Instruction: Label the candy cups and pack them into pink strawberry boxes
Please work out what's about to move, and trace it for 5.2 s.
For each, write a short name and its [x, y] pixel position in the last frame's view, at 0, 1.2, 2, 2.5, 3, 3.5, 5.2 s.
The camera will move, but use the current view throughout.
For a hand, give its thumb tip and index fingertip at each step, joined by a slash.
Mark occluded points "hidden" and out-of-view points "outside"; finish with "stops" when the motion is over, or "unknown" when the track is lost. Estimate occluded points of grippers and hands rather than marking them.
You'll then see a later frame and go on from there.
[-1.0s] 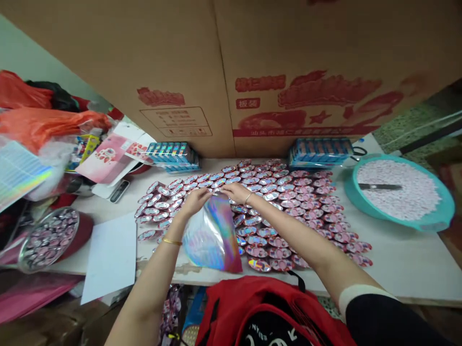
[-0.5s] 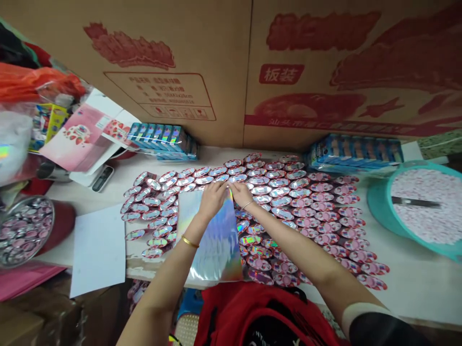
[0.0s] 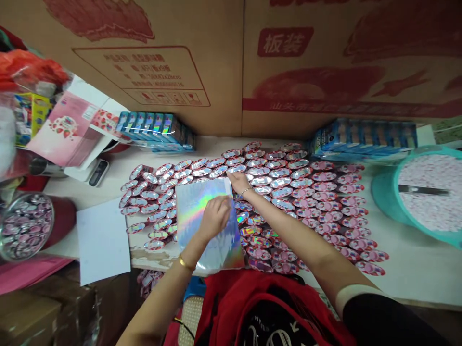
holographic sticker sheet: [208, 226] [212, 223] [212, 223] [212, 223] [212, 223] [212, 223] [170, 222]
holographic label sticker: hidden [246, 252] [265, 256] [264, 254] [265, 260] hidden hidden
holographic label sticker: hidden [211, 223] hidden hidden [246, 246] [240, 235] hidden
left hand: [229, 208]/[230, 205] [239, 255]/[210, 231] [256, 255]/[245, 236] [255, 251]/[247, 234] [255, 249]/[252, 246] [238, 233]/[236, 234] [169, 238]/[128, 242]
right hand: [226, 169]/[234, 181] [274, 208]/[255, 208] [275, 256]/[273, 259] [276, 256]/[272, 241] [273, 250]/[273, 232] [256, 245]/[257, 227] [253, 248]/[254, 230]

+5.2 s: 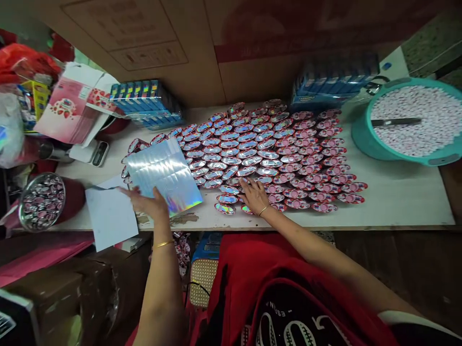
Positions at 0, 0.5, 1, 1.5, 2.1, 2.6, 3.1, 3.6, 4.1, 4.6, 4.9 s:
holographic sticker sheet: [163, 179] [164, 178] [164, 178] [164, 178] [164, 178] [164, 178] [160, 182] [169, 187] [171, 186] [171, 169] [180, 168]
holographic label sticker: hidden hidden hidden [268, 198] [278, 207] [276, 206] hidden hidden hidden hidden hidden
left hand: [162, 188]/[125, 186] [232, 181]/[213, 166] [227, 182]/[212, 167] [259, 197]/[256, 199] [268, 206]/[267, 208] [269, 207]/[263, 203] [160, 158]/[156, 151] [158, 151]/[154, 147] [151, 148]/[151, 149] [169, 128]/[173, 127] [182, 125]/[187, 124]
right hand: [240, 194]/[240, 179] [241, 193]/[240, 179] [240, 193]/[241, 178] [287, 197]/[272, 198] [286, 205]/[285, 207] [288, 205]/[286, 198] [247, 189]/[246, 182] [179, 161]/[180, 156] [164, 148]/[164, 138] [166, 119]/[177, 127] [183, 114]/[192, 123]

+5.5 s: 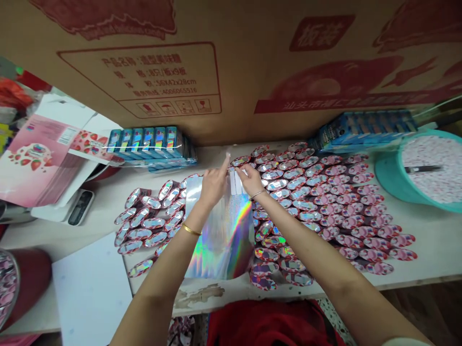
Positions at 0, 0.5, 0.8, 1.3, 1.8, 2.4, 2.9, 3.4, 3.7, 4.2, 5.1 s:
holographic sticker sheet: [219, 226] [225, 220] [225, 215] [225, 215] [225, 215] [225, 215] [225, 215] [225, 215] [224, 220] [231, 228] [243, 216]
holographic label sticker: hidden [231, 204] [284, 242] [358, 275] [339, 261] [337, 263] [337, 263] [337, 263] [337, 263] hidden hidden
holographic label sticker: [228, 156] [200, 183] [239, 208] hidden hidden [324, 257] [330, 247] [326, 247] [326, 247] hidden hidden
left hand: [226, 174]/[228, 158] [224, 205]/[206, 184] [274, 241]/[248, 215] [344, 274]/[320, 248] [324, 262]/[310, 241] [340, 271]/[329, 265] [319, 248]/[319, 252] [311, 243]/[301, 233] [238, 191]/[234, 178] [228, 173]/[226, 176] [234, 172]/[234, 161]
right hand: [236, 165]/[239, 172] [243, 167]/[244, 165] [314, 228]/[281, 218] [371, 277]/[363, 278] [345, 256]/[341, 260] [352, 259]/[345, 243] [341, 244]/[340, 250] [341, 246]/[335, 229] [322, 231]/[316, 219] [244, 175]/[241, 168] [246, 163]/[245, 167]

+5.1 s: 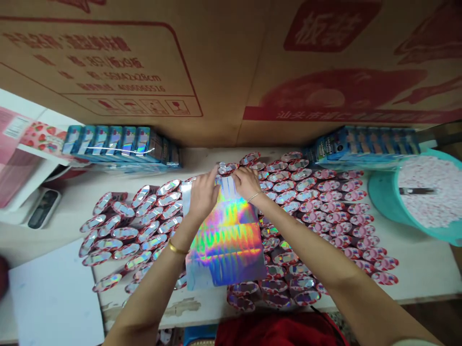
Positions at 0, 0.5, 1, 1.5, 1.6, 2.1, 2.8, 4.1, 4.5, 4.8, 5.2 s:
holographic sticker sheet: [225, 232] [223, 233] [222, 222] [222, 222] [222, 222] [222, 222] [222, 222] [222, 230] [231, 241] [235, 240] [238, 241]
holographic label sticker: hidden hidden [310, 268] [359, 278] [353, 273] [324, 252] hidden hidden hidden hidden hidden
holographic label sticker: hidden hidden [265, 243] hidden hidden hidden [348, 258] hidden hidden hidden hidden
left hand: [218, 186]/[218, 173] [217, 205]/[218, 189] [306, 263]/[267, 240] [360, 284]/[319, 259] [354, 278]/[317, 255] [316, 258]/[302, 241] [344, 260]/[337, 262] [215, 186]/[211, 177] [211, 190]/[211, 188] [215, 195]/[216, 189] [214, 196]/[212, 191]
right hand: [233, 174]/[232, 178] [232, 173]/[231, 174] [342, 248]/[313, 236] [381, 273]/[358, 266] [370, 270]/[355, 268] [331, 248]/[329, 249] [359, 252]/[347, 250] [277, 205]/[270, 196] [221, 182]/[219, 185] [219, 183]/[219, 187] [217, 192]/[217, 190]

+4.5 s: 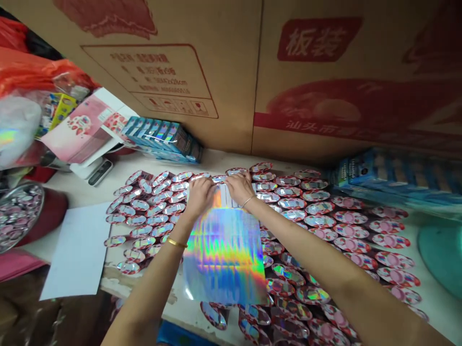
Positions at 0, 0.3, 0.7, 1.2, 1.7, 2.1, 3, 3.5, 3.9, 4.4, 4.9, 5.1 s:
holographic sticker sheet: [223, 244] [227, 244] [231, 247] [231, 246] [232, 246] [232, 245] [238, 239] stops
holographic label sticker: hidden hidden hidden hidden [206, 188] [216, 187] hidden hidden hidden [343, 243] [341, 245] [335, 245]
left hand: [216, 186]/[217, 184] [218, 192]/[222, 187] [216, 192]/[216, 188] [217, 198]/[222, 191] [209, 196]/[207, 182] [212, 208]/[215, 191] [320, 234]/[289, 211] [322, 228]/[305, 206] [317, 228]/[305, 207] [333, 240]/[321, 242] [336, 244]/[328, 249] [325, 243]/[321, 246]
right hand: [226, 181]/[224, 183] [225, 181]/[225, 186] [220, 189]/[221, 188] [221, 185]/[223, 189] [221, 185]/[223, 190] [222, 186]/[223, 189] [348, 235]/[343, 244] [344, 227]/[342, 233] [343, 227]/[338, 216] [362, 241]/[354, 248] [354, 247]/[353, 255] [350, 247]/[349, 253]

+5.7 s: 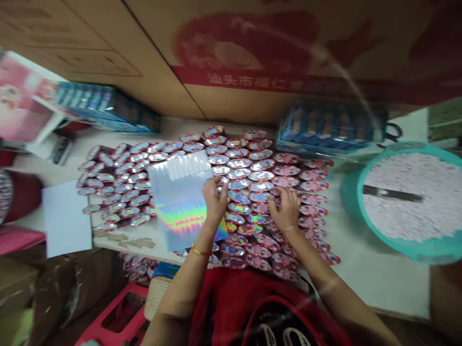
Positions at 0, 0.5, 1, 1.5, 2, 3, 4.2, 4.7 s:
holographic sticker sheet: [187, 199] [186, 209] [183, 211] [186, 209] [184, 208] [191, 214] stops
holographic label sticker: hidden hidden hidden hidden [137, 191] [267, 226] hidden hidden
holographic label sticker: hidden hidden hidden [152, 154] hidden hidden [267, 227] [271, 244]
left hand: [221, 183]/[217, 177] [157, 169]/[157, 167] [156, 178]/[161, 174] [153, 171]/[152, 158] [131, 195]/[101, 185] [259, 223]/[243, 202] [256, 232]/[251, 233] [267, 244]/[260, 244]
right hand: [269, 195]/[270, 187] [167, 167]/[166, 162] [160, 162]/[164, 167] [165, 161]/[169, 164] [163, 162]/[164, 162] [277, 223]/[276, 227] [278, 233]/[276, 235] [282, 246]/[280, 250]

